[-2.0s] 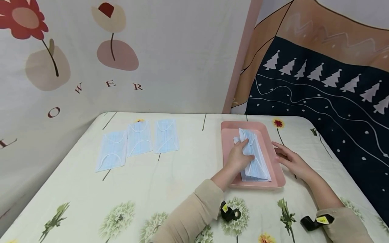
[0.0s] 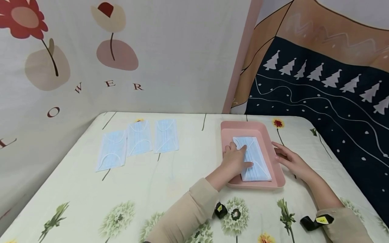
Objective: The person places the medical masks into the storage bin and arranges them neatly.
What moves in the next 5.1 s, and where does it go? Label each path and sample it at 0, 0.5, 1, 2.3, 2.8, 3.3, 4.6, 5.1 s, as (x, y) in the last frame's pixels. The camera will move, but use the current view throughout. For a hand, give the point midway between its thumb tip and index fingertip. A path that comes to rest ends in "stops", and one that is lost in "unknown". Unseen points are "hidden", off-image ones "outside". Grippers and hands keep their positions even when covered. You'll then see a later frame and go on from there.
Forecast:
light blue medical mask: (167, 136) (167, 136) (167, 136) (167, 136) (167, 136) (168, 135) (168, 135) (174, 129)
left hand: (245, 154) (235, 143) (209, 130) (160, 127) (159, 131) (160, 133) (161, 131) (168, 125)

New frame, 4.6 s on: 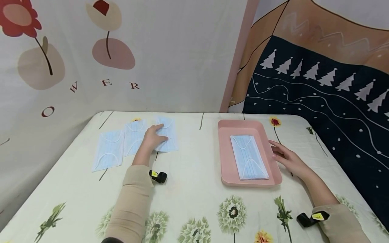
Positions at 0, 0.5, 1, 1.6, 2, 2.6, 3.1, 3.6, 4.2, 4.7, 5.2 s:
light blue medical mask: (166, 134) (172, 128) (184, 122) (204, 126) (220, 133) (243, 144) (248, 149) (248, 152) (250, 154) stops
left hand: (159, 131) (165, 124) (177, 119) (196, 122) (213, 129) (238, 138) (244, 143) (243, 147) (241, 151) (241, 154) (241, 154)

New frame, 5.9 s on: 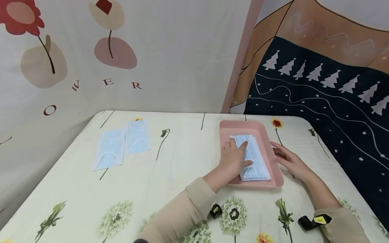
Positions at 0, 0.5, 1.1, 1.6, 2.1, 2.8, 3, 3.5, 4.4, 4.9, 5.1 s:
left hand: (245, 152) (239, 146) (215, 136) (189, 138) (163, 137) (129, 130) (120, 130) (108, 134) (103, 143) (106, 144) (107, 144)

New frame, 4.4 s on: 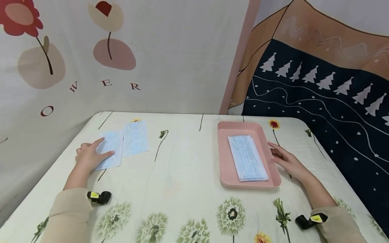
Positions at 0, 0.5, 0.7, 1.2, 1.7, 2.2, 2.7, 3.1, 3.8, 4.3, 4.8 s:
light blue medical mask: (108, 150) (107, 150) (107, 150) (107, 149) (107, 149) (105, 148) (104, 143) (114, 136) (141, 132) (165, 130) (193, 131)
left hand: (102, 144) (104, 145) (105, 145) (107, 145) (105, 145) (100, 143) (96, 135) (106, 129) (132, 126) (157, 125) (186, 125)

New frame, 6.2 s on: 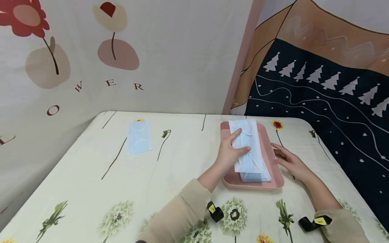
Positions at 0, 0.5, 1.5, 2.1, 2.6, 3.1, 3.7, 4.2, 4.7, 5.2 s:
light blue medical mask: (246, 146) (250, 151) (252, 155) (252, 157) stops
left hand: (240, 138) (244, 142) (243, 150) (242, 154) (242, 155) (243, 155) (242, 147) (219, 138) (186, 132) (156, 126)

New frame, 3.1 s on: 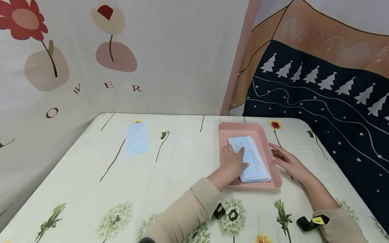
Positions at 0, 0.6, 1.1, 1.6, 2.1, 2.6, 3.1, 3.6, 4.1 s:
left hand: (242, 156) (240, 147) (217, 138) (184, 133) (154, 127) (134, 128) (126, 135) (126, 136) (129, 135)

